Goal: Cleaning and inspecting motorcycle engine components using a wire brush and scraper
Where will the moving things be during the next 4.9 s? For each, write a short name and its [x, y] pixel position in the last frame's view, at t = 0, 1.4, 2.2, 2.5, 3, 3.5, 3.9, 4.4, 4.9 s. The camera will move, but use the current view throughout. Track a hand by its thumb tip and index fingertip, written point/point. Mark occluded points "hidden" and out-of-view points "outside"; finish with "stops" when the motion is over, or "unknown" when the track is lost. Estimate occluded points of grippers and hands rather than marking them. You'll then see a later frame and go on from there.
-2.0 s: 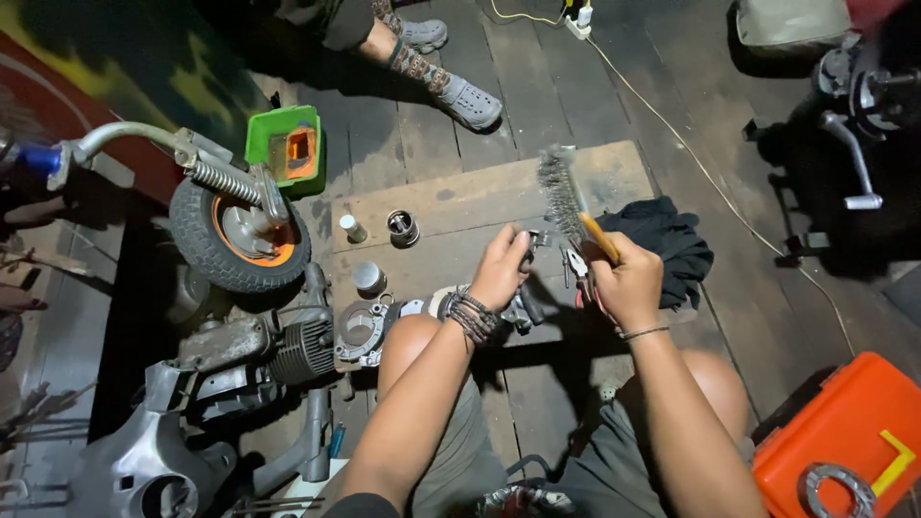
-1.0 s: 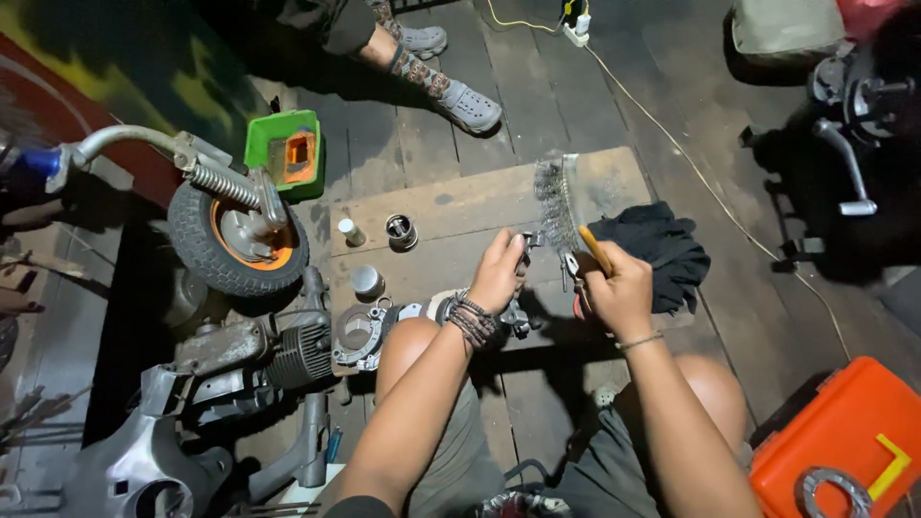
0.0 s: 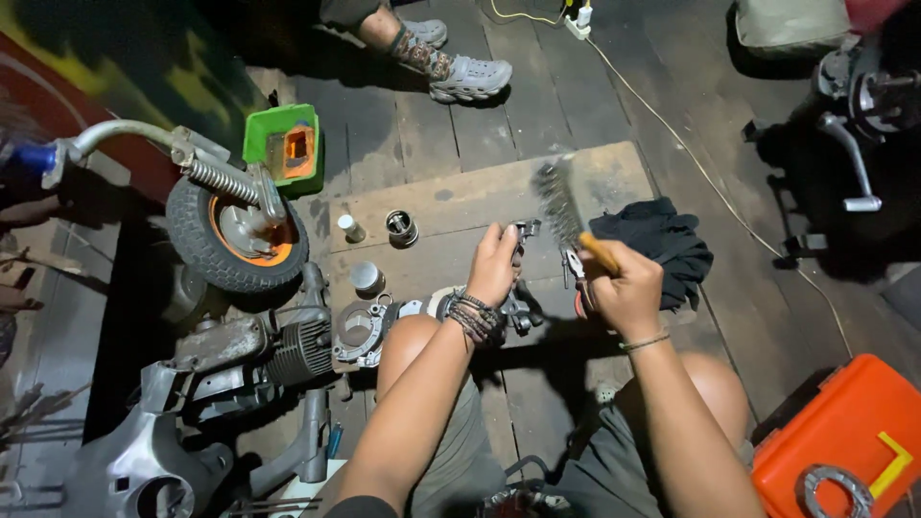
wire brush with orange handle: [576, 223] [569, 216] [574, 223] [573, 218] [567, 232] [567, 239] [572, 235] [563, 249] [570, 241]
curved metal brake shoe: [520, 242] [521, 243] [519, 239] [517, 242] [497, 236] [495, 233] [496, 230] [510, 238] [505, 235]
left hand: [511, 228]/[518, 239] [513, 228]/[519, 239] [508, 228]/[513, 241] [510, 229]/[515, 240] [499, 215]/[485, 220] [484, 212]/[488, 219] [485, 215]/[492, 227] [502, 224]/[509, 234] [495, 221]/[503, 231]

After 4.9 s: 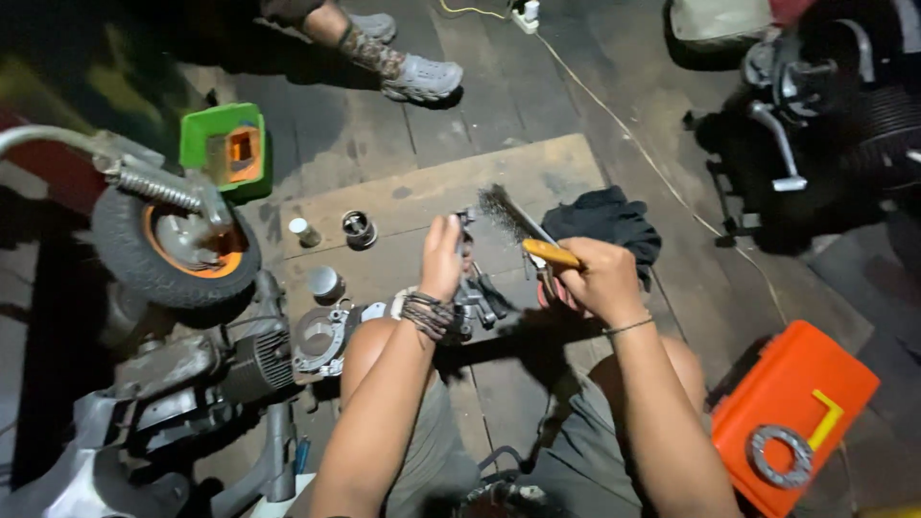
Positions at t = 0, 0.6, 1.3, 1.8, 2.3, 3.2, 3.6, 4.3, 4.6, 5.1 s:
wire brush with orange handle: [528, 233] [544, 226] [523, 242] [524, 240] [523, 237] [524, 231] [515, 241] [505, 256] [525, 218] [539, 209]
curved metal brake shoe: [465, 230] [455, 233] [442, 239] [438, 239] [443, 243] [450, 210] [438, 212] [421, 229] [437, 231] [465, 218]
left hand: [454, 217]/[462, 226] [447, 216]/[448, 217] [433, 209]/[443, 215] [429, 208]/[440, 216] [435, 211]/[442, 219] [436, 218]/[436, 207] [432, 217]/[417, 210] [408, 204]/[391, 206] [416, 208]/[426, 207] [462, 221]/[462, 203]
right hand: [564, 265]/[556, 249] [577, 257]/[568, 245] [557, 269]/[551, 255] [556, 267]/[551, 256] [557, 266]/[547, 255] [558, 269]/[550, 252] [551, 273]/[548, 261] [544, 283]/[542, 276] [556, 262]/[548, 247] [565, 257]/[556, 245]

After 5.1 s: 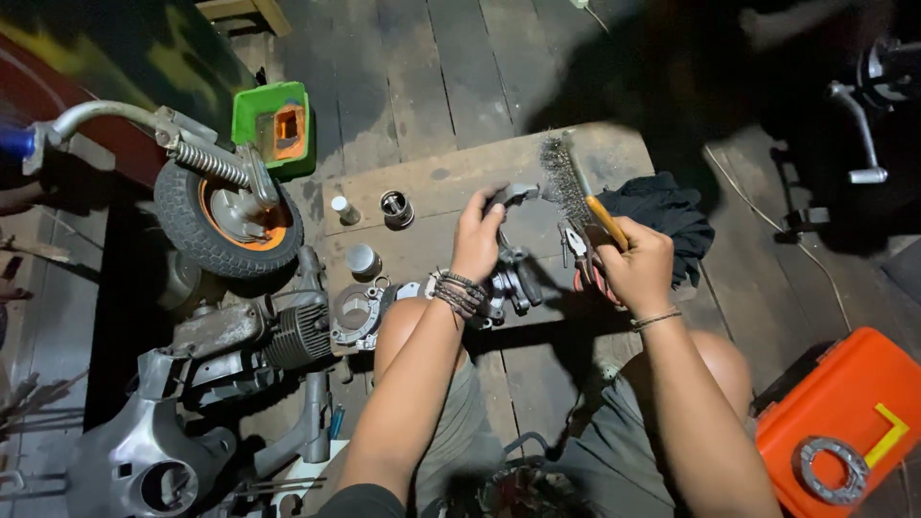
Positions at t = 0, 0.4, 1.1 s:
wire brush with orange handle: [581, 194] [550, 212] [552, 220]
curved metal brake shoe: [504, 201] [502, 220] [483, 208]
left hand: [501, 204]/[501, 185] [492, 203]/[488, 186] [467, 193]/[463, 178]
right hand: [607, 245]/[597, 232] [586, 250]/[582, 232] [587, 253]/[583, 237]

